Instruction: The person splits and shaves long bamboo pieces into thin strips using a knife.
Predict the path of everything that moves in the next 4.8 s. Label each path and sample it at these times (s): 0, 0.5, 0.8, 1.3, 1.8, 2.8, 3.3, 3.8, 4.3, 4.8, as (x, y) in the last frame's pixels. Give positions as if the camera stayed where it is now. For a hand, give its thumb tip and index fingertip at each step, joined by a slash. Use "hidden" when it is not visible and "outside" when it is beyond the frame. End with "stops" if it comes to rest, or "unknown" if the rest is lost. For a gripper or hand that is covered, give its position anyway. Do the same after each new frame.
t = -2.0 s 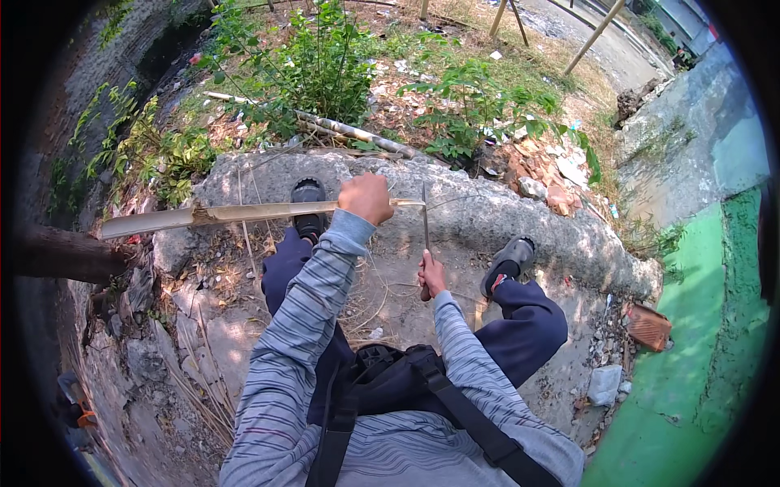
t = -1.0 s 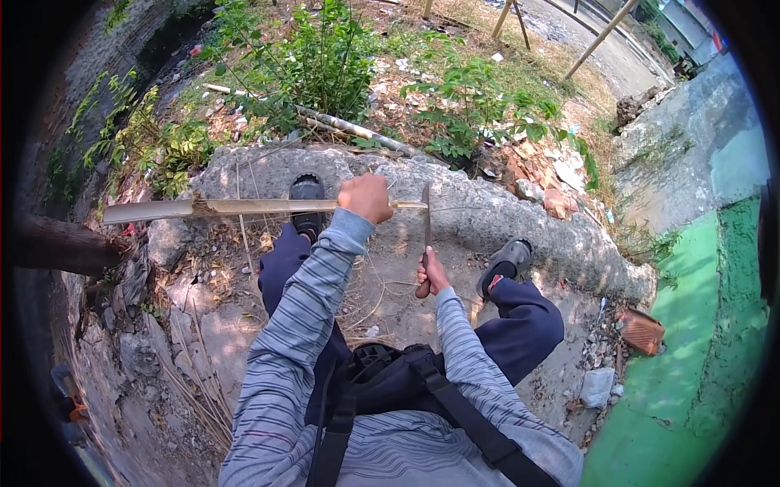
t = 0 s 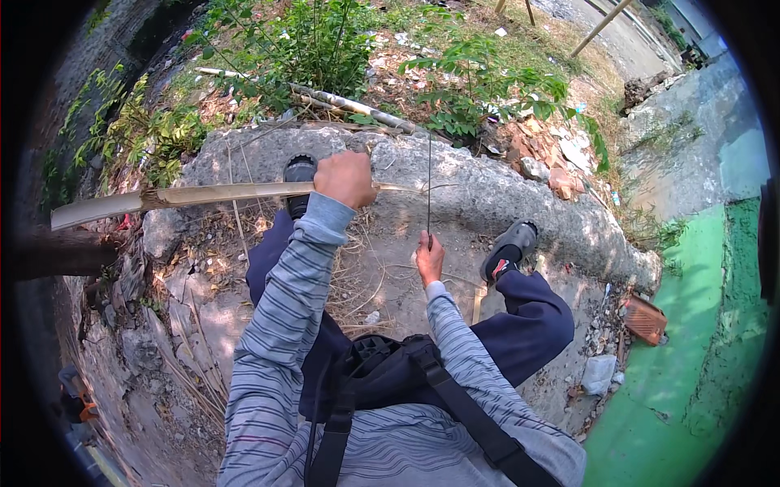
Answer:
knife with wooden handle: (429, 207) (432, 222) (429, 220) (436, 223) (423, 219) (436, 226) (453, 213) (459, 204) (447, 216) (450, 218)
long tapered bamboo strip with a node: (238, 191) (254, 198) (241, 182) (246, 176) (237, 173) (253, 175) (271, 181) (274, 176) (280, 239) (283, 229)
left hand: (362, 189)/(355, 180) (378, 188)/(371, 179) (365, 184)/(355, 175) (376, 182)/(366, 170) (353, 186)/(342, 173) (373, 185)/(366, 174) (381, 179)/(374, 174) (407, 170)/(399, 167) (373, 193)/(368, 188) (353, 206)/(351, 207)
right hand: (423, 232)/(421, 245) (438, 233)/(425, 248) (429, 237)/(421, 252) (445, 233)/(430, 246) (429, 226)/(415, 240) (443, 236)/(432, 252) (454, 224)/(444, 241) (457, 221)/(444, 236) (445, 228)/(436, 244) (446, 229)/(435, 245)

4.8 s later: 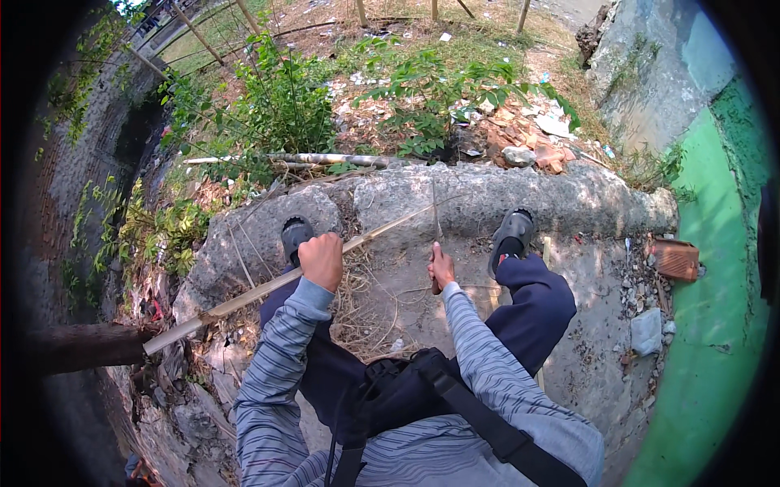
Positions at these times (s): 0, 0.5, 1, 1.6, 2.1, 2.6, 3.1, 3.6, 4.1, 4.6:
knife with wooden handle: (438, 231) (429, 241) (428, 231) (413, 221) (435, 236) (421, 216) (433, 227) (406, 217) (372, 239) (381, 234)
long tapered bamboo strip with a node: (278, 282) (272, 287) (272, 336) (277, 311) (261, 249) (257, 233) (261, 209) (258, 247) (276, 298) (279, 305)
left hand: (331, 248)/(330, 250) (341, 238)/(340, 231) (341, 273)/(333, 270) (340, 270)/(333, 273) (341, 232)/(335, 232) (354, 230)/(344, 230) (360, 209)/(355, 216) (347, 233)/(336, 239) (357, 262)/(356, 267) (362, 267)/(359, 271)
right hand: (437, 242)/(432, 260) (428, 246)/(426, 265) (435, 239)/(426, 255) (419, 258)/(426, 260) (427, 262)/(432, 268) (421, 248)/(426, 250) (424, 247)/(423, 251) (408, 258)/(414, 261) (393, 283)/(403, 281) (401, 282)/(409, 283)

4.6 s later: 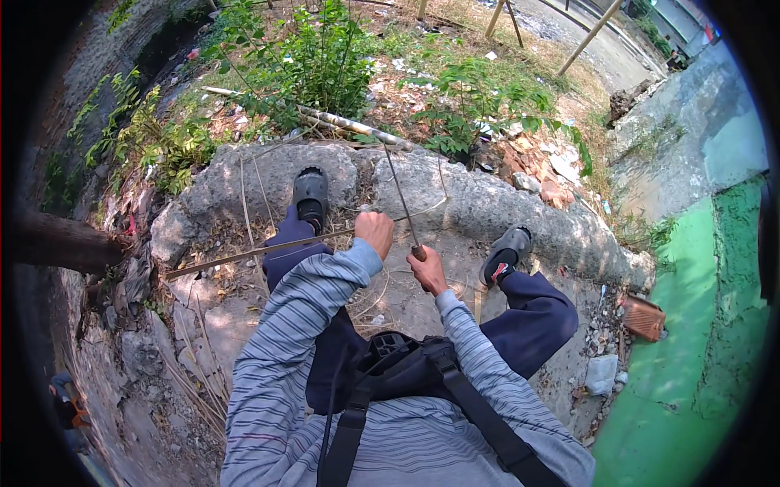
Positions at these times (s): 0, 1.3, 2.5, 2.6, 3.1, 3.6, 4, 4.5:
knife with wooden handle: (405, 207) (423, 208) (449, 231) (451, 233) (443, 218) (439, 231) (447, 226) (452, 222)
long tapered bamboo strip with a node: (288, 245) (284, 239) (291, 178) (295, 178) (286, 180) (285, 192) (296, 201) (308, 211)
left hand: (384, 230)/(380, 233) (385, 235)/(382, 240) (375, 198)/(366, 200) (377, 198)/(367, 199) (372, 190)/(357, 192) (364, 196)/(358, 200) (363, 189)/(360, 194) (372, 195)/(370, 201)
right hand: (410, 257)/(417, 261) (429, 250)/(435, 254) (445, 243)/(442, 253) (447, 244)/(444, 254) (443, 249)/(446, 260) (444, 251)/(444, 264) (449, 243)/(446, 256) (452, 238)/(446, 253)

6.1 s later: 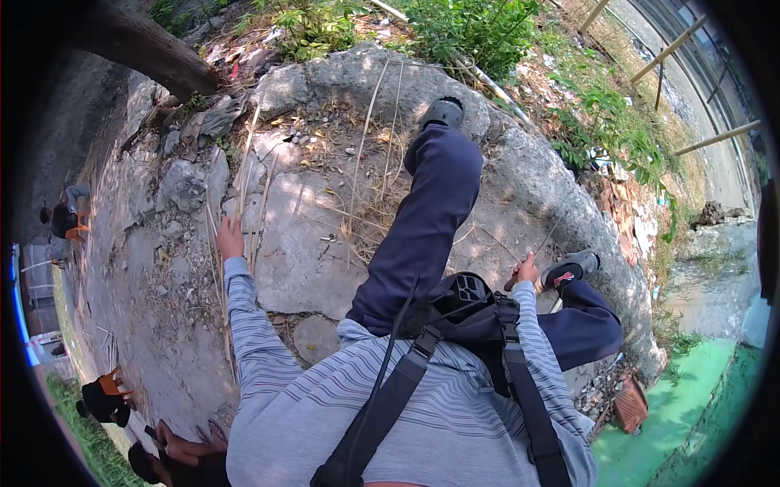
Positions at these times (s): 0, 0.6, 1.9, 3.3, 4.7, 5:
knife with wooden handle: (534, 253) (529, 242) (521, 234) (503, 228) stops
long tapered bamboo strip with a node: (238, 217) (254, 231) (282, 227) stops
flat pale bamboo slat: hidden hidden (588, 416) (588, 416) (580, 382) (682, 353)
left hand: (237, 213)/(233, 216) (255, 255)/(242, 254) (494, 237)/(505, 212) (488, 229)/(495, 216) (474, 243)/(483, 226) (484, 243)/(492, 226)
right hand: (532, 251)/(523, 261) (506, 256)/(519, 260) (499, 225)/(499, 226) (585, 353)/(586, 346) (546, 377)/(541, 371) (643, 363)/(640, 351)

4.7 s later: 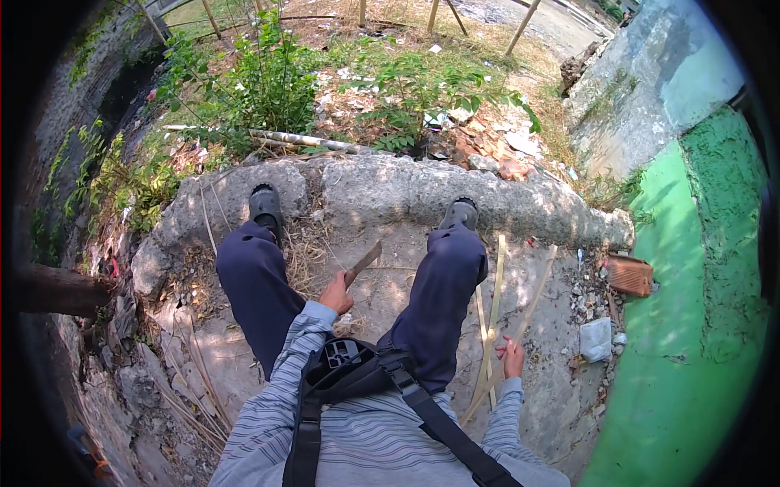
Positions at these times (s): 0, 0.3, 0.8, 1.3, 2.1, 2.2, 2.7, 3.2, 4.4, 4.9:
knife with wooden handle: (360, 265) (357, 266) (349, 272) (349, 267) (356, 248) (351, 242) (367, 259) (382, 274) (384, 283) (379, 284)
flat pale bamboo slat: (514, 342) (559, 276) (498, 66) (347, 175) (330, 196) (324, 193) (366, 234) (347, 233) (249, 228) (247, 258)
left hand: (345, 294)/(343, 274) (350, 289)/(348, 269) (346, 283)/(344, 268) (355, 269)/(343, 252) (345, 219)/(335, 220) (343, 218)/(332, 219) (366, 241)/(351, 240) (356, 239)/(347, 241) (258, 220)/(275, 214) (245, 236)/(241, 214)
right hand: (510, 340)/(504, 337) (578, 267)/(567, 258) (535, 75)/(527, 65) (366, 187)/(360, 182) (364, 232)/(366, 219) (363, 249)/(362, 237) (367, 244)/(353, 246) (380, 259)/(376, 261) (380, 275)/(381, 276) (379, 275)/(380, 275)

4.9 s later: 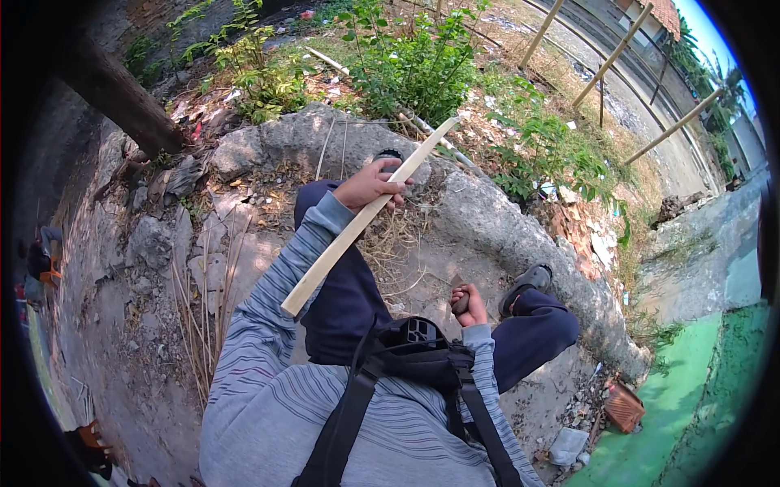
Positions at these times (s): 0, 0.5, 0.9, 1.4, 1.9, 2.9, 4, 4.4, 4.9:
knife with wooden handle: (458, 293) (453, 296) (449, 296) (447, 303) (452, 314) hidden (453, 292) (453, 298) (463, 301)
long tapered bamboo strip with a node: (227, 292) (227, 292) (227, 292) (227, 292) (224, 283) (224, 298) (233, 80) (359, 2) (431, 115)
flat pale bamboo slat: (378, 203) (289, 199) (330, 235) (336, 233) (328, 249) stops
left hand: (401, 184)/(399, 164) (291, 210)/(291, 185) (320, 266)/(324, 248) (304, 276)/(298, 263) (228, 288)/(219, 284) (242, 310)/(239, 310) (209, 96)/(234, 93) outside (452, 135)/(444, 156)
right hand: (463, 286)/(464, 287) (456, 289)/(456, 289) (444, 306)/(459, 299) (433, 314)/(453, 304) (442, 327)/(459, 309) (444, 329)/(459, 311) (438, 315)/(458, 299) (438, 313)/(445, 312) (450, 313)/(447, 322)

